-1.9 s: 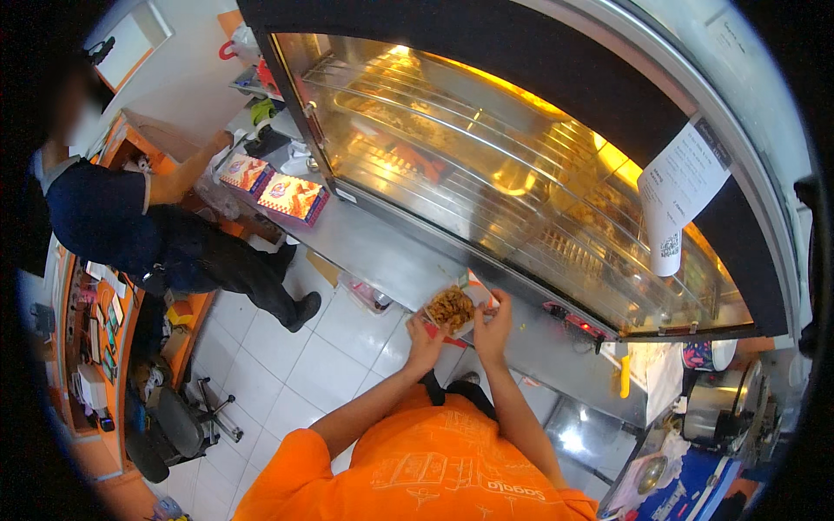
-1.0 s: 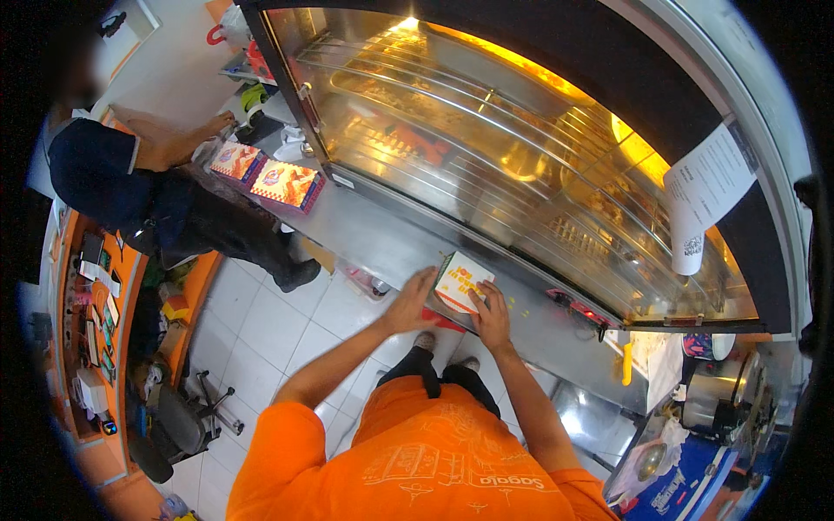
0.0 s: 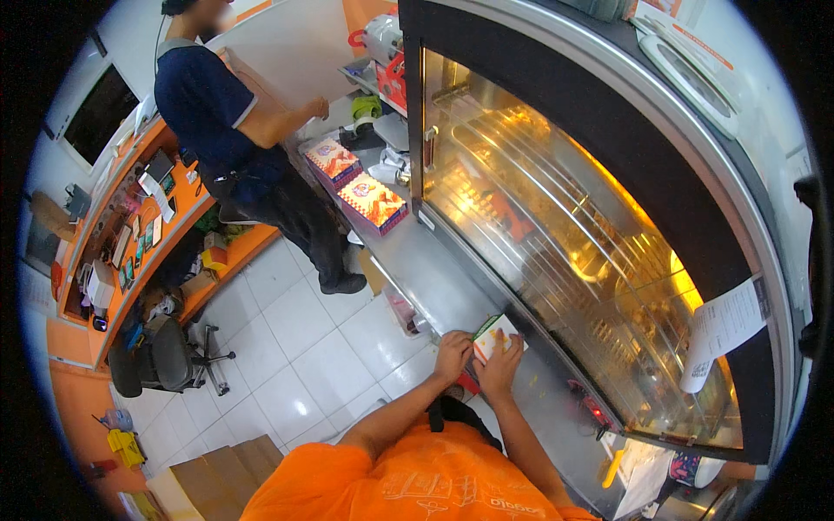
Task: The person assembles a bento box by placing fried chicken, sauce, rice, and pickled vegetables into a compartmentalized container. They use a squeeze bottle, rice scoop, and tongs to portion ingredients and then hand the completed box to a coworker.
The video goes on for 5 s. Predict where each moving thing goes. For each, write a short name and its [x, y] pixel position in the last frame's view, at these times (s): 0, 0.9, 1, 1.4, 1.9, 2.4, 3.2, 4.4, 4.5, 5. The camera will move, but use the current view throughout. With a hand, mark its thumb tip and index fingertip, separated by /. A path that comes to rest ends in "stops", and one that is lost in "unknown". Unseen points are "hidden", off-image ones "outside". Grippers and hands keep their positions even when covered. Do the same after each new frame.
small white and orange snack box: [495, 340] [327, 249] [322, 247] [299, 249] [298, 216] [296, 226] [303, 193] [298, 202] [299, 202] [321, 192]
left hand: [472, 348]/[471, 345] [330, 279]/[320, 239] [322, 275]/[312, 236] [297, 270]/[288, 236] [295, 235]/[286, 206] [294, 239]/[288, 218] [297, 203]/[294, 191] [289, 210]/[289, 201] [291, 210]/[290, 201] [314, 198]/[311, 190]
right hand: [477, 359]/[502, 331] [366, 172]/[371, 169] [359, 160]/[365, 158] [346, 148]/[359, 149] [356, 154]/[360, 158] [347, 165]/[350, 168] [378, 165]/[376, 167] [354, 171]/[362, 178] [356, 175]/[363, 181] [337, 172]/[341, 190]

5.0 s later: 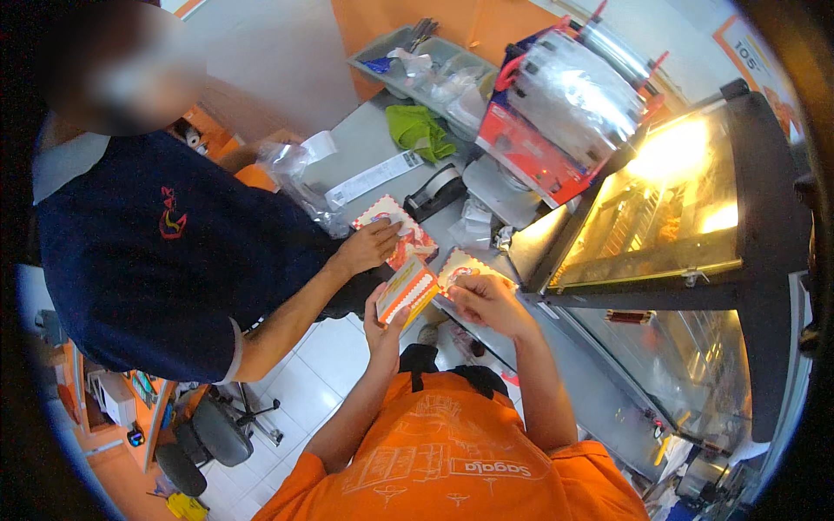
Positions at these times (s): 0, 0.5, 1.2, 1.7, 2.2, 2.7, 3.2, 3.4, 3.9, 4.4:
small white and orange snack box: [408, 292] [447, 297] [485, 281] hidden hidden hidden hidden hidden hidden hidden
left hand: [406, 309]/[386, 285] [434, 311]/[437, 288] [523, 346]/[529, 338] [573, 456]/[570, 445] [579, 436]/[578, 431] [618, 420]/[632, 411] [639, 426]/[649, 420] [655, 403]/[663, 397] [664, 389]/[665, 381] [663, 418]/[668, 409]
right hand: [450, 287]/[459, 309] [461, 323]/[480, 333] [517, 435]/[521, 429] [542, 470]/[537, 464] [569, 474]/[568, 470] [551, 481]/[548, 476] [544, 488]/[542, 485] [546, 496]/[545, 493] [535, 482]/[533, 480] [549, 489]/[547, 486]

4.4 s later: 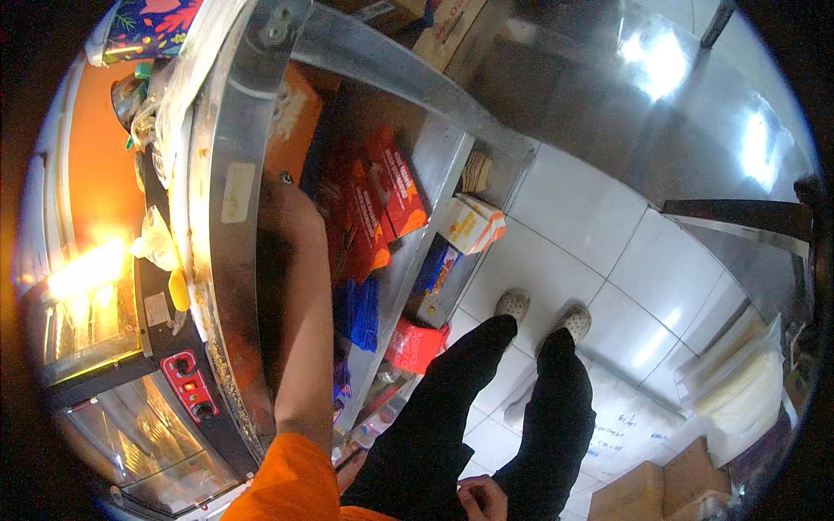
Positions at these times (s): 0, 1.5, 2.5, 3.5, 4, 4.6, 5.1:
orange and navy Mang Katsu box: hidden [502, 480] [88, 436] [182, 484] [253, 450] [263, 464] [275, 439]
black compartment tray: hidden hidden [169, 519] outside outside outside [229, 516]
black compartment tray: hidden hidden outside outside outside outside [231, 518]
left hand: [258, 163]/[249, 159] [377, 327]/[367, 316] outside/[118, 493] outside outside outside [230, 517]/outside
right hand: [461, 489]/[461, 485] [573, 500]/[578, 480] unknown

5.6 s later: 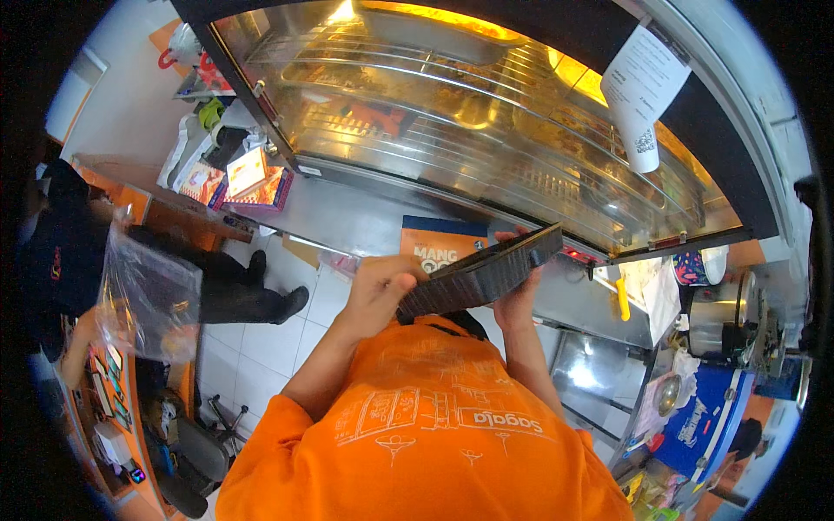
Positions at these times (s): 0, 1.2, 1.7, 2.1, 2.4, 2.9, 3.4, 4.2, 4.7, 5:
orange and navy Mang Katsu box: [443, 245] [443, 245] [443, 245] [443, 245] [443, 245] [443, 245] [443, 245] [438, 257] [422, 275] [404, 270]
black compartment tray: [480, 271] [466, 296] [464, 281] [511, 234] [507, 277] [488, 343] [507, 350] [533, 283] stops
black compartment tray: [482, 276] [474, 300] [476, 311] [539, 385] [548, 352] hidden hidden hidden hidden hidden
left hand: [415, 270]/[413, 282] [447, 319]/[433, 314] [433, 304]/[434, 295] [431, 255]/[433, 236] [449, 315]/[454, 308] [456, 379]/[464, 369] [473, 384]/[487, 375] [412, 280]/[427, 263] [370, 236]/[360, 215] [379, 251]/[337, 227]
right hand: [536, 263]/[515, 227] [461, 335]/[505, 260] [503, 319]/[529, 287] [570, 405]/[575, 396] [558, 370]/[561, 368] [529, 344]/[530, 338] [540, 328]/[518, 328] [574, 287]/[588, 281] [456, 256]/[466, 236] [451, 260]/[458, 233]

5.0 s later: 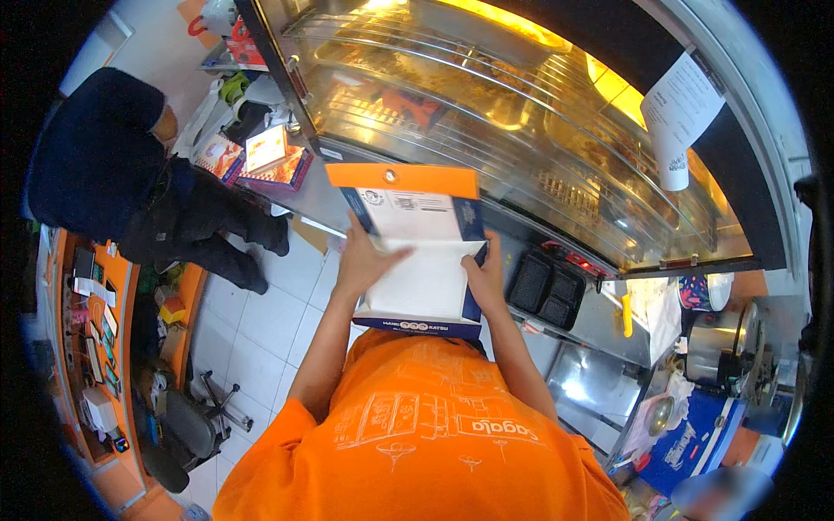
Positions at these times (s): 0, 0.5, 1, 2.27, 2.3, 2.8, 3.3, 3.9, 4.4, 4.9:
orange and navy Mang Katsu box: [417, 263] [415, 265] [433, 247] [490, 233] [489, 231] [453, 206] [446, 196] stops
black compartment tray: [546, 289] [545, 288] [517, 322] [478, 265] [477, 264] [438, 240] [424, 235] stops
white paper order receipt: [678, 115] [678, 115] [678, 115] [678, 115] [678, 115] [678, 115] [678, 115] [678, 115] [678, 115] [659, 109]
left hand: [394, 241]/[353, 214] [356, 234]/[358, 220] [382, 227]/[381, 225] [439, 246]/[433, 235] [437, 245]/[433, 234] [406, 215]/[392, 199] [293, 176]/[253, 169] [325, 165]/[319, 155] [626, 100]/[575, 10] [597, 161]/[578, 77]
right hand: [465, 258]/[476, 232] [542, 290]/[562, 282] [544, 319]/[550, 304] [508, 284]/[521, 253] [506, 284]/[517, 254] [479, 277]/[489, 252] [467, 302]/[469, 293] [479, 340]/[481, 332] [560, 350]/[557, 345] [667, 154]/[697, 115]

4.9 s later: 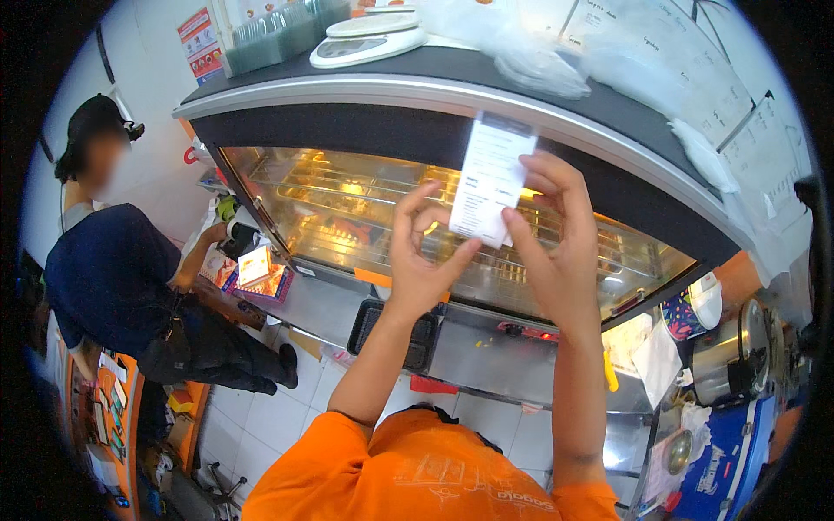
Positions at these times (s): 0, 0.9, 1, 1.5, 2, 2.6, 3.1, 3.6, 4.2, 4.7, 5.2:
white paper order receipt: [490, 180] [482, 206] [482, 206] [481, 206] [479, 206] [436, 155] hidden hidden hidden hidden hidden
blue cooler lid: [748, 458] [748, 458] [748, 458] [748, 458] [748, 458] [748, 458] [758, 449] hidden [766, 442] hidden hidden
left hand: [475, 243]/[432, 181] [462, 290]/[442, 249] [462, 289]/[440, 249] [458, 287]/[436, 249] [457, 283]/[433, 246] [471, 306]/[461, 296] [635, 410]/[641, 408] [661, 394]/[666, 393] [665, 431]/[667, 431] [654, 448]/[658, 446] [657, 439]/[659, 429]
right hand: [513, 215]/[530, 164] [500, 276]/[499, 240] [492, 281]/[490, 247] [477, 293]/[473, 258] [486, 315]/[479, 283] [595, 412]/[598, 403] [736, 458]/[748, 449] unknown

